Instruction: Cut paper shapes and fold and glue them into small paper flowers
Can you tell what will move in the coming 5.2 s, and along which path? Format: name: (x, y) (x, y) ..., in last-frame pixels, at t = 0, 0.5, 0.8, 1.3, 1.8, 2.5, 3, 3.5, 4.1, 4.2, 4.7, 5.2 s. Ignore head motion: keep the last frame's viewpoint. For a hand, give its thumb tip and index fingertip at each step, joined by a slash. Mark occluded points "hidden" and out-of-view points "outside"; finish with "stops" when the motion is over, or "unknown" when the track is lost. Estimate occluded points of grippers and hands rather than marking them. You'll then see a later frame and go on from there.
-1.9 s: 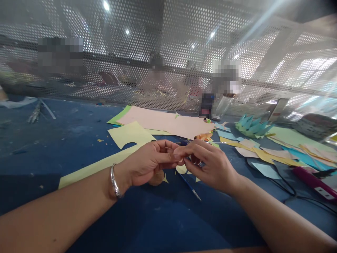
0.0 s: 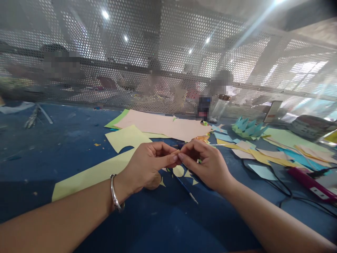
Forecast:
small pink paper circle: (177, 153) (176, 154) (175, 155) (176, 157) (178, 158) (176, 189) stops
small yellow paper circle: (179, 171) (179, 171) (179, 171) (179, 171) (179, 171) (179, 171) (179, 171) (178, 172) (178, 173) (178, 173) (176, 169) (171, 156)
left hand: (182, 156)/(180, 155) (184, 159)/(179, 158) (182, 158)/(179, 158) (183, 161)/(181, 168) (182, 159)/(179, 173) (171, 156)/(174, 158) (178, 173)/(174, 168) (182, 175)/(174, 171) (178, 176)/(174, 166) (178, 176)/(173, 166) (177, 173)/(176, 160) (172, 154)/(173, 151)
right hand: (180, 155)/(181, 156) (180, 156)/(179, 153) (180, 156)/(180, 156) (180, 155)/(182, 157) (181, 156)/(183, 159) (183, 167)/(184, 172) (185, 171)/(182, 170) (184, 171)/(182, 169) (186, 169)/(181, 169) (185, 169)/(181, 169) (182, 163)/(180, 166) (181, 161)/(177, 159)

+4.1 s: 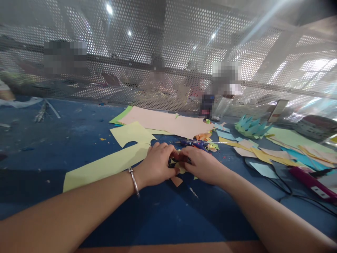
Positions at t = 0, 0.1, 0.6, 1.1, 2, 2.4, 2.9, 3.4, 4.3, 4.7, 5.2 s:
small yellow paper circle: (180, 167) (180, 167) (178, 163) (173, 150) (178, 148) (178, 149) (178, 150) (177, 150) (176, 156) (169, 146) (174, 145)
left hand: (179, 170)/(176, 160) (179, 171)/(175, 160) (179, 167)/(178, 155) (174, 149)/(175, 146) (183, 153)/(183, 151) (181, 152)/(183, 150) (182, 153)/(181, 156) (178, 155)/(175, 159) (179, 157)/(182, 153) (174, 145)/(169, 146) (179, 147)/(179, 147)
right hand: (187, 164)/(182, 164) (186, 164)/(182, 164) (183, 158)/(182, 161) (183, 156)/(179, 153) (183, 152)/(183, 154) (183, 151)/(183, 150) (182, 151)/(184, 154) (183, 155)/(185, 157) (186, 162)/(187, 163) (185, 155)/(183, 154) (180, 156)/(178, 156)

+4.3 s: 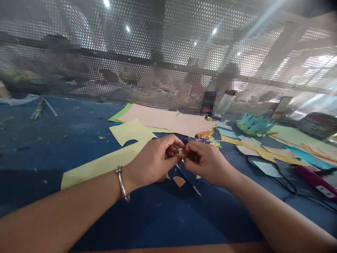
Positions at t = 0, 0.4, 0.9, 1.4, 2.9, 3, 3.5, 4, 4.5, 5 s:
small yellow paper circle: (180, 155) (172, 145) (177, 144) (180, 148) (180, 151) (179, 151) (182, 152) (182, 154) (180, 155) (185, 149)
left hand: (182, 157)/(185, 152) (176, 143)/(170, 145) (182, 146)/(181, 146) (183, 146)/(185, 152) (186, 154)/(184, 156) (186, 157)/(184, 157) (188, 157)/(185, 161) (188, 160)/(184, 164) (184, 161)/(176, 163) (177, 177)/(181, 181)
right hand: (188, 161)/(190, 162) (187, 154)/(185, 153) (183, 155)/(180, 155) (185, 150)/(185, 152) (182, 155)/(185, 154) (181, 155)/(186, 154) (183, 153)/(188, 154) (184, 153)/(189, 156) (183, 155)/(186, 158) (187, 148)/(192, 151)

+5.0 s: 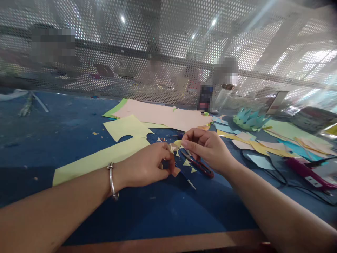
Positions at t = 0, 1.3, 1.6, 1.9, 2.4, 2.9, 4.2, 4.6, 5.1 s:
small pink paper circle: (175, 171) (171, 144) (172, 143) (172, 141) (173, 142) (174, 144) (174, 143) (173, 142) (170, 144)
small yellow paper circle: (178, 143) (175, 142) (174, 140) (175, 138) (175, 138) (175, 139) (175, 141) (174, 140) (170, 142)
left hand: (170, 171)/(174, 175) (174, 140)/(172, 132) (174, 138)/(168, 135) (175, 139)/(168, 135) (175, 137)/(169, 132) (176, 139)/(167, 128) (178, 140)/(172, 140) (178, 143)/(170, 139) (171, 143)/(167, 135)
right hand: (180, 143)/(185, 145) (180, 144)/(181, 147) (179, 145)/(179, 145) (179, 142)/(179, 143) (179, 142)/(179, 143) (178, 143)/(180, 144) (178, 143)/(179, 145) (177, 144)/(179, 145) (176, 144)/(176, 148)

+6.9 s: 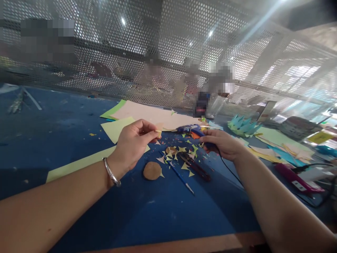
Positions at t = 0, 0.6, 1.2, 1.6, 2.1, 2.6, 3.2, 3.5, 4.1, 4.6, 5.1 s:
small pink paper circle: (158, 129) (163, 130) (162, 129) (163, 128) (164, 129) (164, 129) (162, 129) (161, 126) (163, 129) (170, 138) (171, 145)
small yellow paper circle: (158, 133) (162, 135) (161, 134) (162, 134) (163, 135) (163, 134) (162, 133) (161, 131) (163, 135) (168, 143) (170, 145)
blue hot glue gun: (194, 131) (221, 114) (217, 116) (198, 129) (199, 129) (199, 130) (199, 130) (199, 129) (194, 135) (180, 138) (180, 138)
left hand: (162, 132)/(157, 132) (166, 135)/(160, 134) (163, 134)/(158, 133) (164, 134)/(159, 133) (164, 135)/(160, 133) (164, 134)/(160, 134) (164, 133)/(159, 133) (163, 130)/(158, 131) (165, 134)/(160, 129) (172, 142)/(167, 137) (176, 147)/(171, 143)
right hand: (198, 140)/(199, 139) (221, 118)/(216, 121) (206, 130)/(208, 133) (194, 144)/(203, 154) (194, 143)/(203, 155) (195, 144)/(204, 155) (195, 143)/(204, 154) (194, 142)/(204, 154) (191, 140)/(196, 148) (188, 138)/(192, 141) (178, 150)/(177, 151)

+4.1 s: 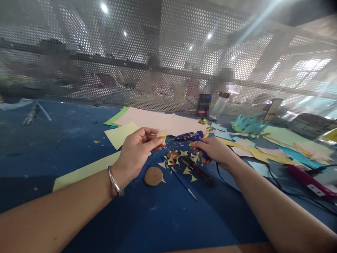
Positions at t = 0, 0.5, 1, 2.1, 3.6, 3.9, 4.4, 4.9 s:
small pink paper circle: (162, 134) (169, 142) (170, 150) (172, 151) (174, 148) (174, 147) (175, 147) (172, 150)
small yellow paper circle: (162, 140) (168, 148) (170, 150) hidden (174, 150) (175, 149) (175, 149) (172, 152)
blue hot glue gun: (194, 138) (179, 143) stops
left hand: (164, 138)/(160, 134) (171, 147)/(166, 142) (175, 152)/(171, 148) (174, 150)/(171, 153) (175, 147)/(175, 142) (176, 148)/(176, 142) stops
right hand: (192, 143)/(198, 152) (188, 142)/(193, 145) (178, 154)/(177, 155) stops

